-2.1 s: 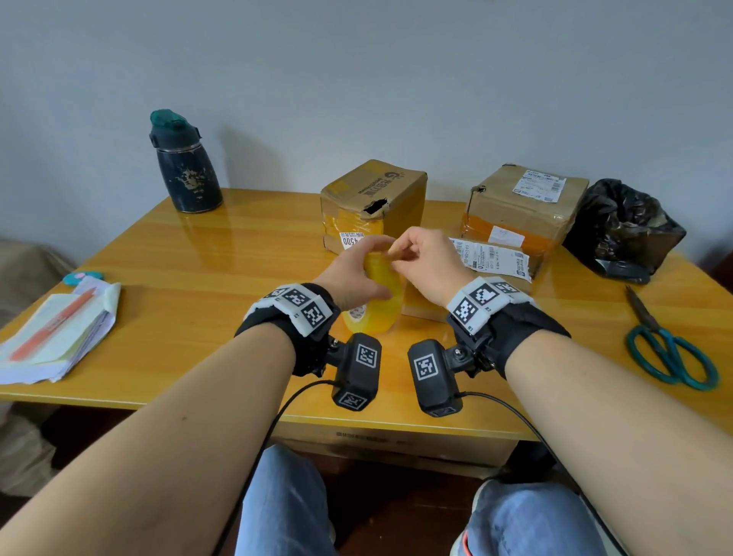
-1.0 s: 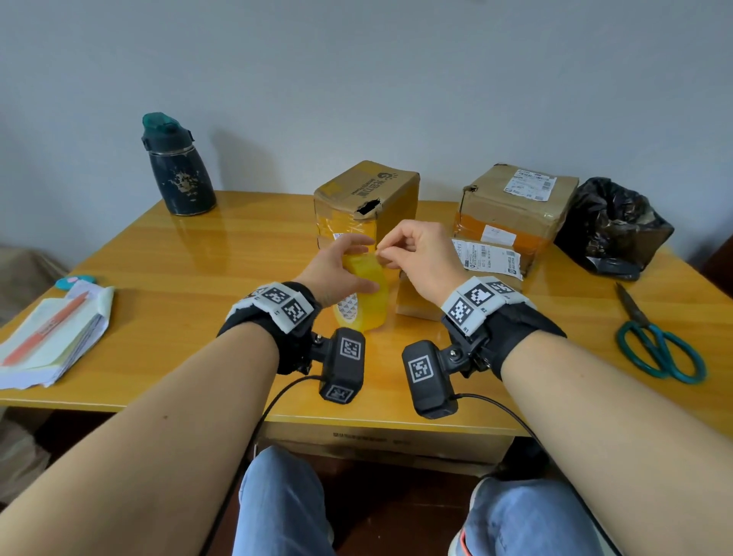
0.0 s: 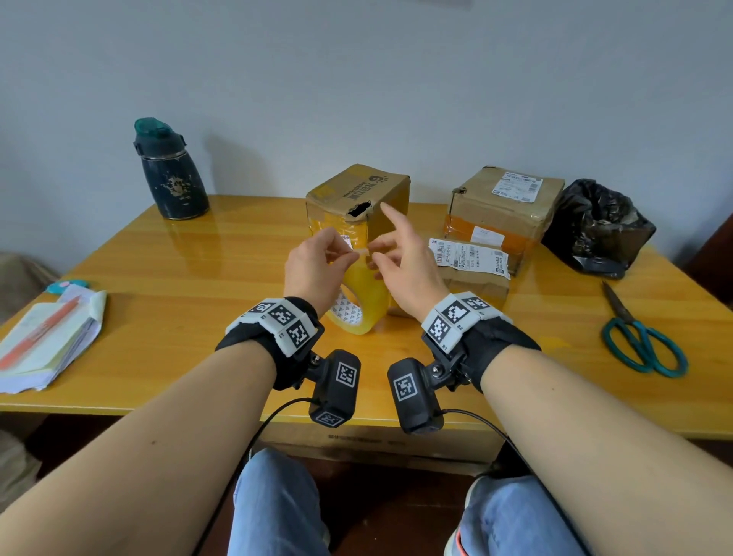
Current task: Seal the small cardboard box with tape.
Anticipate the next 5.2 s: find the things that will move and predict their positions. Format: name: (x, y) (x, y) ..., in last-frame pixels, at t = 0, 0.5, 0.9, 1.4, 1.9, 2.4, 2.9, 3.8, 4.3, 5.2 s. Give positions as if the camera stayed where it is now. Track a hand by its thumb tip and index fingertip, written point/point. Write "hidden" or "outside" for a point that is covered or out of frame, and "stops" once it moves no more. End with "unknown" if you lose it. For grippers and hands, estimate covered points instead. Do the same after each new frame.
yellow tape roll: (359, 297) (379, 320) (415, 323) (419, 322) (417, 316) (372, 296) (364, 295) (365, 292) (357, 279) (377, 250)
left hand: (355, 250)/(348, 255) (365, 249)/(357, 256) (389, 254)/(384, 264) (387, 260)/(389, 268) (398, 250)/(401, 252) (375, 225)/(377, 226) (359, 238)/(364, 230) (360, 242)/(356, 277) (363, 279)/(350, 279) (387, 293)/(373, 295)
right hand: (374, 252)/(378, 208) (354, 283)/(357, 306) (378, 295)/(394, 320) (390, 284)/(399, 317) (388, 286)/(396, 310) (350, 263)/(361, 281) (367, 241)/(367, 232) (373, 250)/(366, 249) (400, 261)/(366, 258) (373, 244)/(366, 249)

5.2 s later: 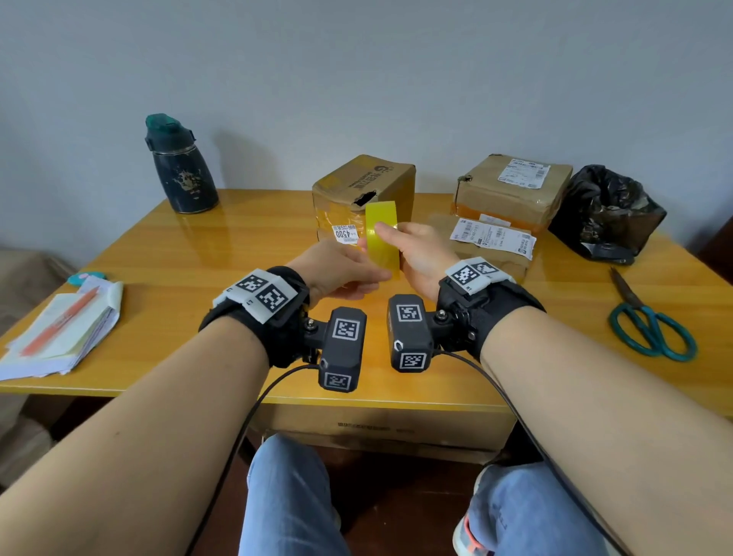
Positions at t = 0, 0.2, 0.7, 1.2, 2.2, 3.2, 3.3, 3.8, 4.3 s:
yellow tape roll: (381, 236) (391, 247) (385, 256) (386, 268) (522, 314) (507, 317) (496, 319) (387, 295) (356, 299)
teal-handled scissors: (643, 316) (643, 316) (643, 316) (643, 316) (643, 316) (622, 301) (624, 286) (477, 273) (423, 274)
left hand: (392, 278)/(378, 280) (390, 294)/(374, 294) (389, 288)/(387, 271) (398, 283)/(406, 273) (527, 305)/(542, 309) (521, 298)/(528, 304) (522, 292)/(514, 299) (399, 245)/(402, 274) (370, 264)/(367, 275)
right hand: (377, 230)/(370, 236) (386, 224)/(378, 238) (402, 226)/(380, 245) (395, 233)/(383, 248) (563, 283)/(568, 290) (611, 315)/(611, 320) (609, 306)/(610, 311) (447, 284)/(482, 273) (401, 294)/(435, 264)

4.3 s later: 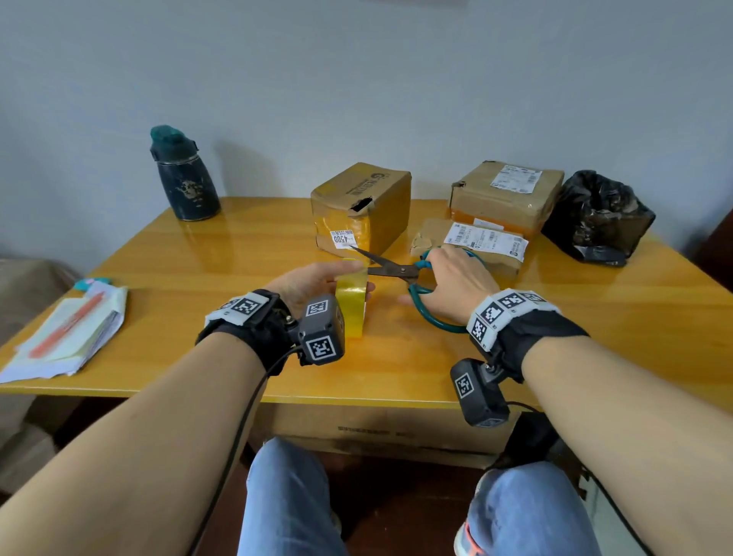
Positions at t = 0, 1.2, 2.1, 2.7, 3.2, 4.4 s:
yellow tape roll: (352, 300) (359, 291) (349, 296) (296, 281) (282, 294) (280, 298)
teal-handled scissors: (417, 275) (414, 270) (411, 271) (388, 300) (368, 304) (385, 311)
strip of clear tape: hidden hidden hidden (306, 310) (313, 322) (331, 323)
left hand: (365, 266)/(362, 277) (366, 291)/(375, 284) (352, 303)/(367, 293) (315, 300)/(297, 282) (322, 320)/(303, 296) (339, 322)/(327, 301)
right hand: (395, 295)/(428, 266) (394, 283)/(436, 275) (394, 282)/(436, 269) (393, 312)/(409, 310) (368, 307)/(384, 302) (336, 315)/(334, 315)

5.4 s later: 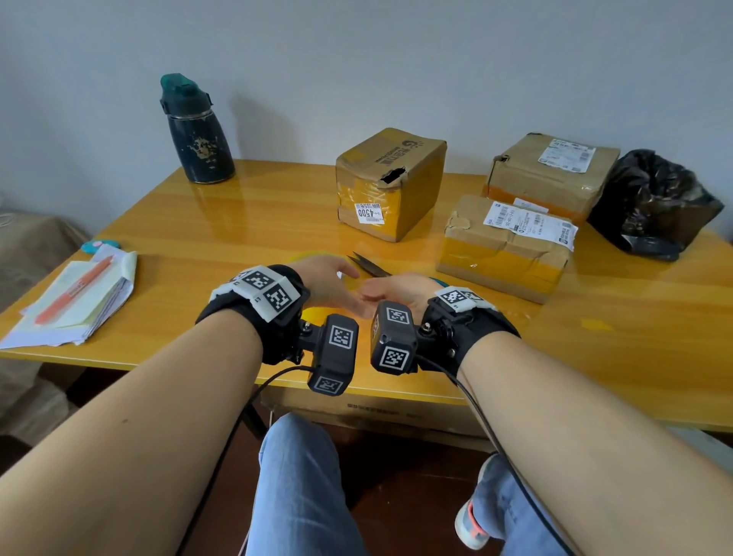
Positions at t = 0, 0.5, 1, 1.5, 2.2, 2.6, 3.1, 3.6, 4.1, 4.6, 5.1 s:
strip of clear tape: (364, 302) (407, 250) (483, 212) (486, 196) (478, 203) (472, 207) (465, 208) (463, 213) stops
left hand: (374, 316)/(360, 278) (407, 277)/(393, 256) (481, 241)/(452, 228) (497, 216)/(460, 195) (478, 182)/(457, 212) (453, 215)/(450, 215) (449, 200)/(446, 179) (449, 217)/(433, 203) (442, 209)/(437, 206) (442, 209)/(441, 210) (449, 205)/(444, 207)
right hand: (364, 293)/(360, 287) (416, 250)/(410, 259) (501, 209)/(497, 216) (505, 180)/(498, 185) (501, 199)/(497, 197) (494, 223)/(487, 223) (478, 212)/(488, 208) (473, 201)/(482, 208) (477, 204)/(484, 211) (479, 213)/(484, 225) (478, 212)/(484, 227)

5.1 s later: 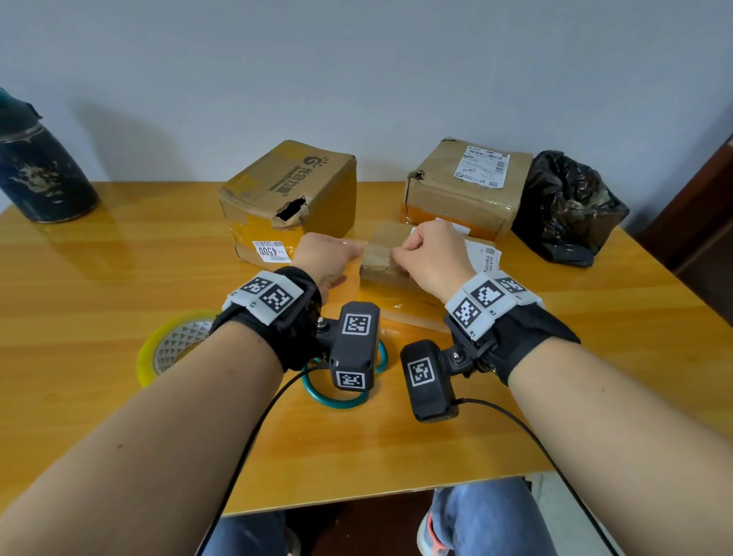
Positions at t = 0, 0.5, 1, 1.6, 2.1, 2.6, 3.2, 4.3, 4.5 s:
strip of clear tape: (376, 252) (376, 255) (379, 255) (380, 256) (381, 257) (382, 258) (383, 259) (389, 263) (391, 264)
left hand: (360, 242)/(356, 242) (362, 242)/(358, 248) (363, 244)/(363, 250) (367, 247)/(364, 254) (369, 248)/(367, 253) (386, 260)/(373, 260) (393, 255)/(355, 257) stops
right hand: (394, 250)/(401, 272) (391, 252)/(400, 272) (393, 255)/(399, 272) (394, 257)/(403, 264) (398, 258)/(402, 267) (399, 261)/(403, 266) (387, 256)/(415, 264) (399, 265)/(445, 222) (413, 280)/(446, 221)

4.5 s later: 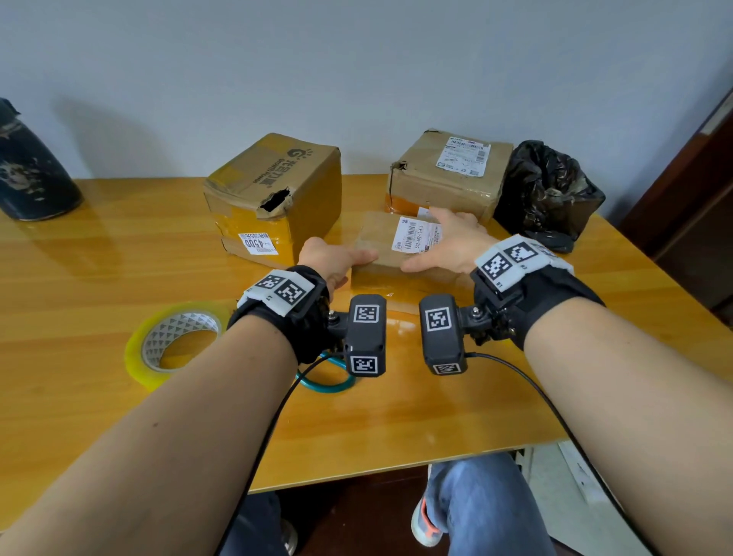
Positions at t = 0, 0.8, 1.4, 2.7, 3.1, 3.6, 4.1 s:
left hand: (374, 248)/(339, 250) (374, 249)/(344, 255) (388, 267)/(352, 246) (374, 281)/(359, 259) (346, 263)/(337, 261) (381, 272)/(379, 258) (376, 276)/(377, 257)
right hand: (396, 267)/(428, 209) (402, 286)/(409, 216) (379, 304)/(382, 219) (369, 292)/(377, 224) (374, 295)/(379, 223) (389, 298)/(384, 228) (387, 302)/(383, 230)

